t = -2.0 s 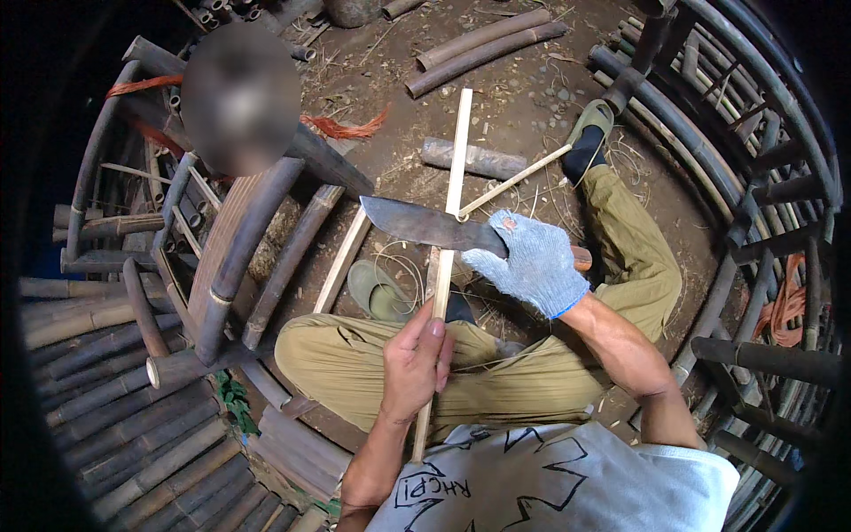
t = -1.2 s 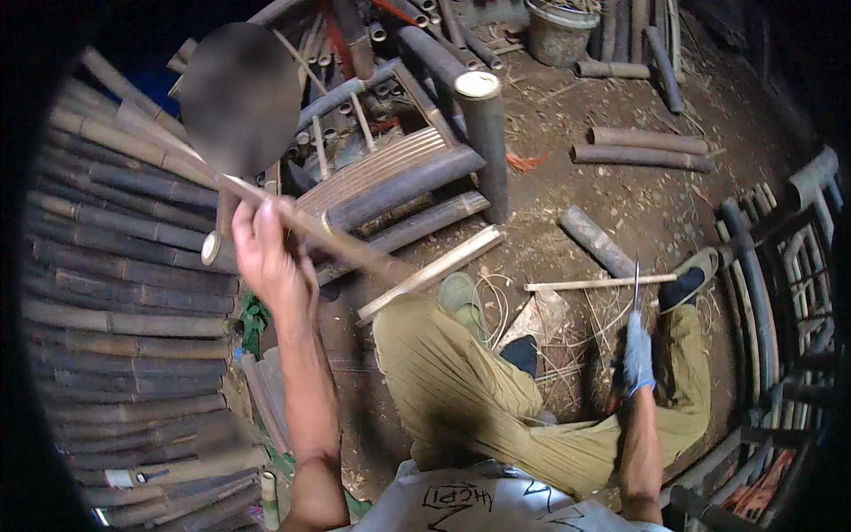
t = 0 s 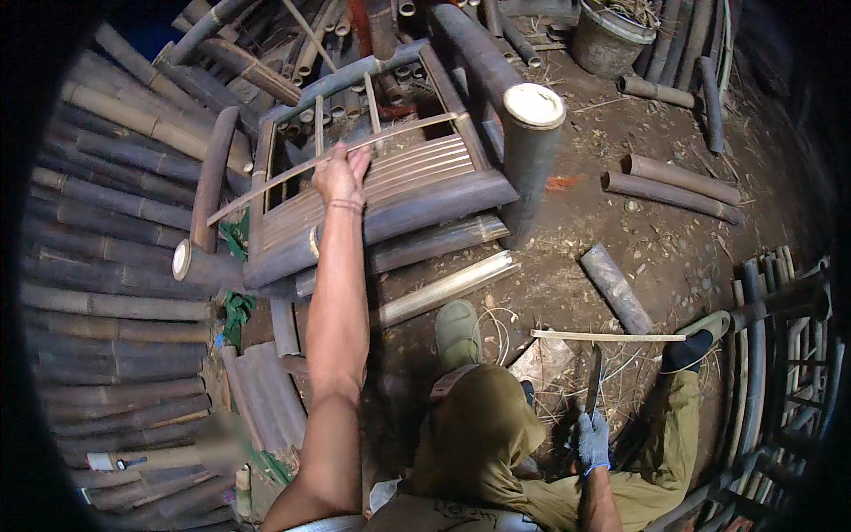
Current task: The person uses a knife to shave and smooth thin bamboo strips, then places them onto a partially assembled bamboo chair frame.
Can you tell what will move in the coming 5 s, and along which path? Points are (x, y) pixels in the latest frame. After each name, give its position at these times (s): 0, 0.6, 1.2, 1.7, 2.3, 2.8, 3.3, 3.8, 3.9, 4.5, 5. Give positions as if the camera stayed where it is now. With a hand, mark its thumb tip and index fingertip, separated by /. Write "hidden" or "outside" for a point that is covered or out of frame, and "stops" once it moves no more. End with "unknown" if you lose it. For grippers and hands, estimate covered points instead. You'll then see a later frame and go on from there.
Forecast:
large knife with wooden handle: (593, 388) (590, 391) (614, 383) (596, 388) (599, 388) (635, 398) (626, 342) (673, 331) (672, 335) (580, 375) (544, 376)
thin bamboo strip: (339, 153) (339, 161) (345, 163) (368, 137) (359, 164) (370, 155) hidden hidden hidden hidden hidden
thin bamboo strip: (609, 336) (609, 336) (609, 336) (609, 336) (609, 336) (609, 336) (607, 340) (649, 337) (645, 339) (471, 338) (464, 368)
left hand: (342, 144)/(345, 147) (345, 150)/(349, 154) (327, 167)/(294, 162) (330, 141)/(309, 139) (350, 158)/(333, 157) (442, 141)/(432, 139) (518, 318)/(518, 302) (638, 293)/(648, 315) (658, 292)/(666, 301) (490, 346)/(486, 327) (485, 370)/(481, 356)
right hand: (583, 415)/(580, 416) (580, 417)/(575, 416) (597, 410)/(594, 410) (582, 411)/(579, 415) (584, 415)/(582, 418) (610, 404)/(607, 406) (613, 330)/(608, 342) (638, 349)/(625, 352) (632, 354)/(621, 358) (580, 403)/(581, 395) (547, 395)/(550, 397)

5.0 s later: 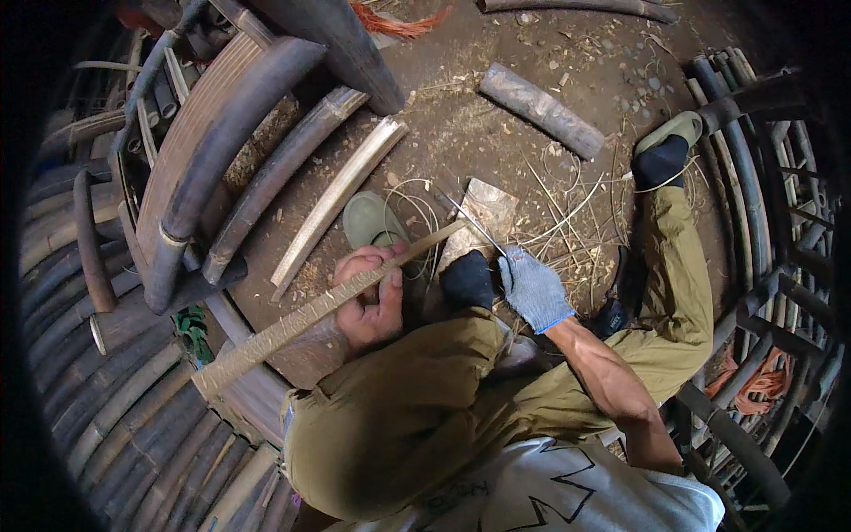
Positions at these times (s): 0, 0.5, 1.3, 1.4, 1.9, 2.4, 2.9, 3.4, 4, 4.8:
large knife with wooden handle: (489, 239) (485, 232) (660, 150) (617, 151) (490, 278) (659, 119) (517, 257) (681, 102) (522, 241) (491, 288)
thin bamboo strip: (356, 283) (350, 292) (434, 61) (492, 144) (478, 240) (481, 281) (503, 257) (505, 301) (512, 272) (498, 251)
left hand: (388, 271)/(367, 258) (388, 273)/(367, 262) (434, 126)/(443, 126) (461, 252)/(470, 251) (469, 337)/(469, 314) (435, 424)/(449, 399) (490, 343)/(490, 299) (423, 453)/(437, 418) (479, 338)/(503, 292) (474, 329)/(486, 290)
right hand: (503, 261)/(509, 261) (496, 257)/(502, 254) (645, 206)/(665, 167) (618, 228)/(648, 180) (509, 301)/(538, 275) (665, 152)/(660, 167) (529, 301)/(552, 272) (677, 133)/(669, 158) (542, 281)/(569, 261) (511, 327)/(546, 293)

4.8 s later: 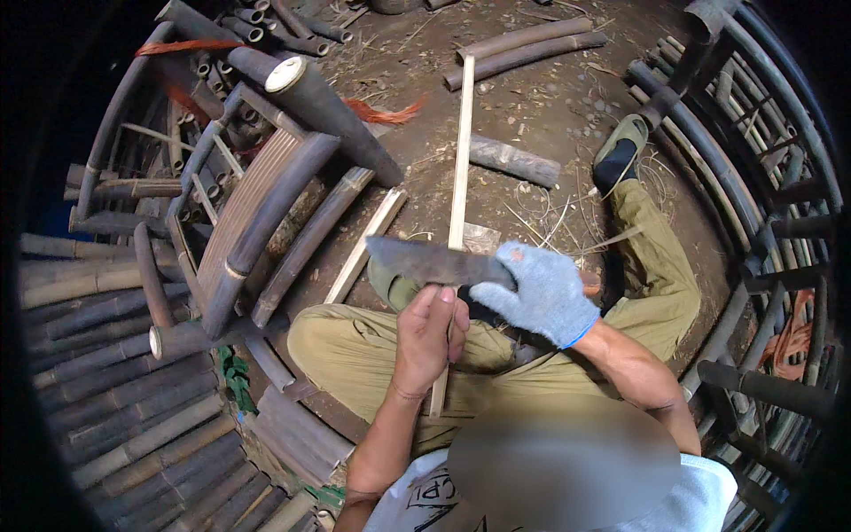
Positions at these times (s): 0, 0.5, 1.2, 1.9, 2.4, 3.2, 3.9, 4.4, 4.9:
large knife with wooden handle: (459, 267) (530, 144) (508, 197) (520, 127) (467, 263) (458, 282) (462, 244) (501, 182) (471, 255)
thin bamboo strip: (456, 239) (488, 291) (483, 331) (473, 294) (453, 272) (455, 258) (439, 274) (463, 303) (456, 265)
left hand: (447, 289)/(459, 272) (459, 369)/(468, 344) (462, 278)/(466, 246) (465, 327)/(474, 308) (450, 323)/(448, 304) (449, 308)/(455, 283) (417, 316)/(443, 290) (433, 359)/(452, 331) (444, 297)/(457, 280)
right hand: (476, 290)/(504, 269) (540, 172)/(559, 174) (481, 203)/(488, 226) (522, 159)/(533, 174) (476, 284)/(504, 267) (473, 303)/(503, 286) (482, 272)/(505, 252) (514, 212)/(538, 211) (487, 281)/(514, 261)

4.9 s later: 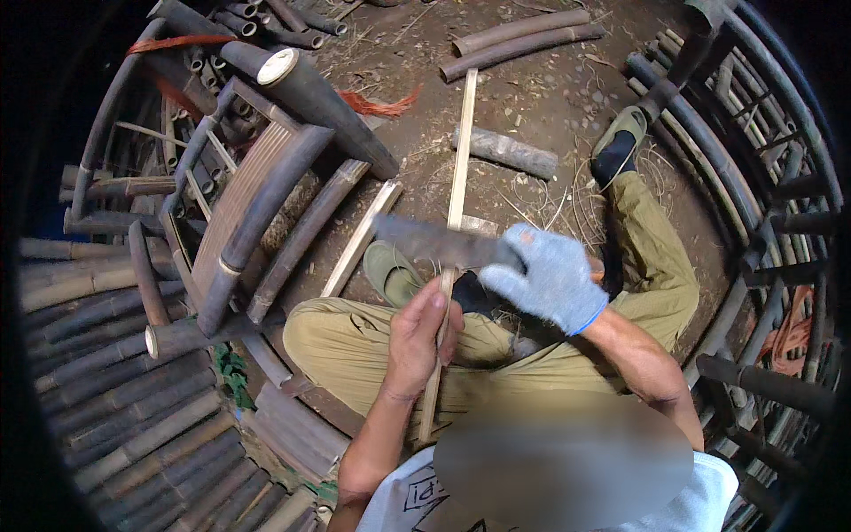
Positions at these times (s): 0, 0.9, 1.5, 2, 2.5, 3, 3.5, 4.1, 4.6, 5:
large knife with wooden handle: (465, 249) (579, 146) (546, 187) (538, 253) (487, 264) (531, 267) (527, 250) (506, 219) (479, 222) (482, 228)
thin bamboo strip: (451, 259) (488, 296) (209, 259) (376, 302) (383, 312) (451, 259) (460, 255) (445, 300) stops
left hand: (439, 292)/(452, 274) (457, 372)/(458, 352) (230, 321)/(247, 308) (361, 341)/(360, 327) (398, 399)/(398, 393) (427, 391)/(429, 387) (430, 393)/(433, 390) (430, 345)/(432, 344) (434, 327)/(434, 329) (426, 330)/(426, 327)
right hand: (482, 275)/(510, 254) (576, 170)/(577, 170) (548, 209)/(558, 222) (534, 279)/(536, 257) (514, 294)/(512, 277) (551, 300)/(561, 291) (546, 281)/(554, 268) (511, 257)/(524, 243) (490, 250)/(502, 248) (492, 254)/(506, 254)

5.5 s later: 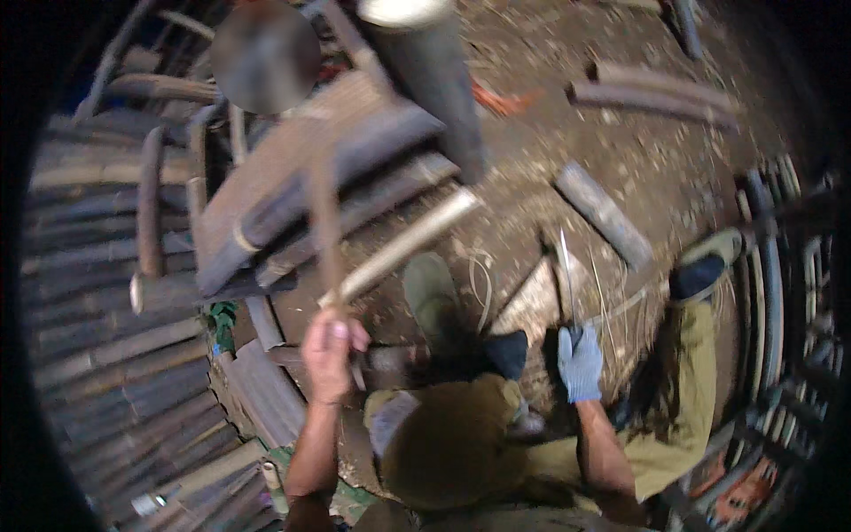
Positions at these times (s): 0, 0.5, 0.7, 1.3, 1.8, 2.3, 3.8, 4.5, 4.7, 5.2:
large knife with wooden handle: (570, 293) (547, 294) (547, 294) (547, 294) (547, 294) (547, 294) (552, 289) outside outside outside
thin bamboo strip: (328, 253) (256, 179) (269, 167) (278, 138) (305, 125) (317, 94) (309, 130) (328, 126) (323, 130) (290, 135)
left hand: (339, 323)/(347, 311) (233, 171)/(233, 178) (245, 158)/(244, 164) (279, 117)/(274, 120) (252, 139)/(233, 140) (247, 114)/(238, 124) (280, 125)/(278, 132) (288, 117)/(298, 128) (283, 121)/(293, 135) (251, 141)/(251, 140)
right hand: (564, 332)/(577, 331) outside (440, 8)/outside (460, 3)/outside outside outside (580, 337)/(595, 320) outside outside outside

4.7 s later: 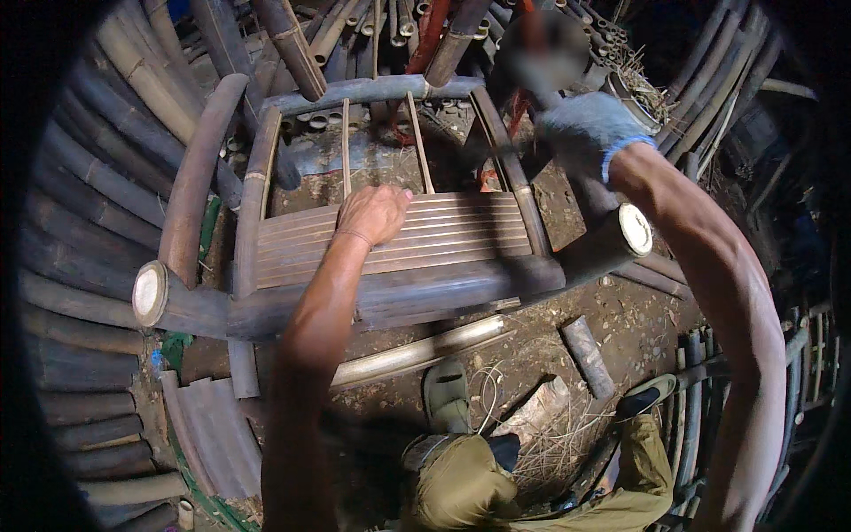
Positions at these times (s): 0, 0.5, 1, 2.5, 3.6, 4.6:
large knife with wooden handle: (543, 90) (567, 130) (672, 439) (658, 464) (637, 467) (632, 464)
thin bamboo strip: (386, 199) (357, 187) (351, 175) hidden hidden hidden
split half bamboo section: (419, 352) (419, 352) (396, 341) (603, 346) (580, 421) (579, 434)
left hand: (409, 192)/(396, 205) (377, 192)/(366, 186) (319, 387)/(315, 372) (644, 357)/(632, 338) (613, 454)/(591, 421) (705, 448)/(723, 398)
right hand: (564, 141)/(559, 133) (646, 192)/(642, 161) (633, 462)/(632, 457) (607, 495)/(615, 472) (602, 499)/(613, 474) (620, 475)/(612, 464)

